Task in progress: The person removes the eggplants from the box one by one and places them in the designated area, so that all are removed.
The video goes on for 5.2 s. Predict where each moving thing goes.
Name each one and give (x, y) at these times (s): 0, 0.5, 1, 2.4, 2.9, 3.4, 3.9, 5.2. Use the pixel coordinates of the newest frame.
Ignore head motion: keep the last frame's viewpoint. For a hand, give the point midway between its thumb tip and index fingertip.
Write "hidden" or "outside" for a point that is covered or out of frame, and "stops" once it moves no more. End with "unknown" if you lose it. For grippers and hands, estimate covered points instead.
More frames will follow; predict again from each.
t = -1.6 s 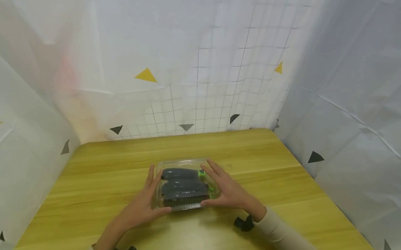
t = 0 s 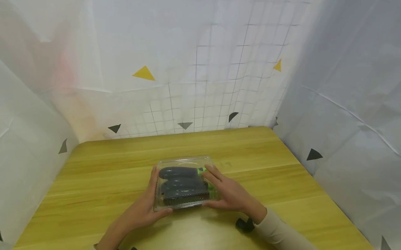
clear plastic hinged box lid: (184, 179) (184, 178) (184, 178) (183, 175) (183, 175) (183, 175) (183, 174) (183, 165)
left hand: (168, 189) (167, 189) (167, 189) (165, 187) (164, 187) (163, 187) (162, 188) (157, 174)
right hand: (206, 189) (206, 190) (207, 189) (214, 184) (213, 184) (213, 184) (213, 183) (214, 166)

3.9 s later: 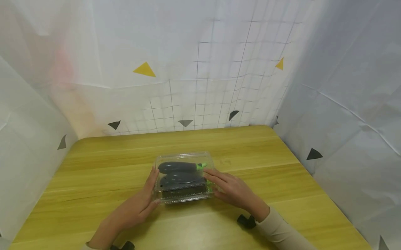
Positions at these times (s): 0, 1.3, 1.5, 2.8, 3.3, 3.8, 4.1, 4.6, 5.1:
clear plastic hinged box lid: (184, 172) (184, 164) (184, 162) (183, 147) (182, 140) (182, 137) (182, 135) stops
left hand: (162, 186) (157, 172) (157, 171) (154, 155) (155, 150) (157, 147) (157, 146) stops
right hand: (213, 182) (215, 164) (216, 163) (218, 149) (217, 144) (216, 140) (217, 139) stops

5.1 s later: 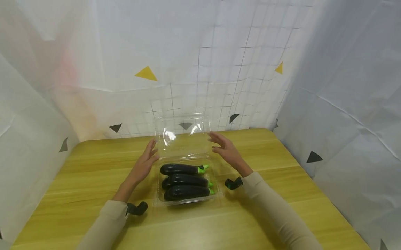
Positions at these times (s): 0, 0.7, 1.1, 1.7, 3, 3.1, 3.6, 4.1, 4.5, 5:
clear plastic hinged box lid: (182, 135) (182, 140) (182, 145) stops
dark eggplant with green stem: (189, 180) (189, 180) (189, 180) (189, 180) (189, 180) (189, 180) (189, 180) (191, 181) (191, 178) (192, 172)
left hand: (160, 146) (160, 146) (161, 147) (161, 150) (158, 167) (158, 169) (163, 177) stops
right hand: (215, 140) (213, 142) (212, 144) (213, 147) (209, 157) (208, 161) (202, 175) (200, 180) (200, 178) (201, 174)

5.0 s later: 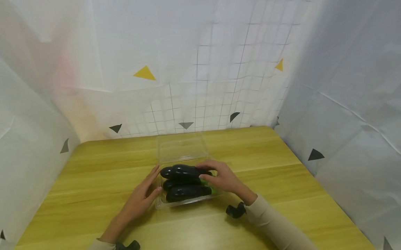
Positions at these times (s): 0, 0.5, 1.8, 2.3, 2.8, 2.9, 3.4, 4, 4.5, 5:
dark eggplant with green stem: (191, 172) (195, 163) (210, 144) (213, 142) (215, 140) (216, 140) (218, 139) (222, 139) stops
right hand: (201, 173) (206, 165) (219, 145) (222, 142) (225, 140) (225, 139) (227, 139) (230, 139) stops

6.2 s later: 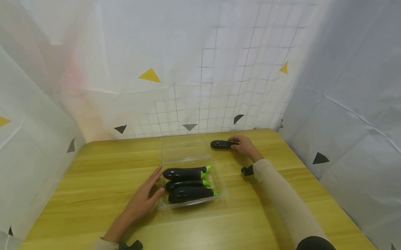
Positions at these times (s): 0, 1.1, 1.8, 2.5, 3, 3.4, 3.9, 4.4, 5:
right hand: (234, 143) (223, 139) (214, 154) (205, 169) (200, 179) (199, 183) (200, 186) (200, 190) (201, 191)

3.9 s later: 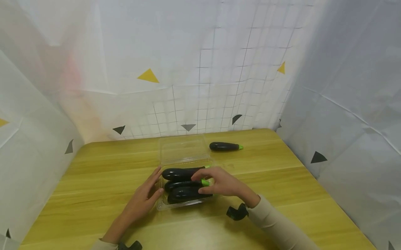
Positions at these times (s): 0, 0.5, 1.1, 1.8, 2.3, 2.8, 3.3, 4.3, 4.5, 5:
dark eggplant with green stem: (192, 192) (192, 192) (192, 192) (193, 185) (195, 172) (201, 165) (207, 161) (216, 153) (218, 152) (222, 149)
right hand: (199, 186) (199, 189) (200, 190) (200, 184) (203, 173) (209, 165) (214, 161) (224, 153) (225, 152) (229, 150)

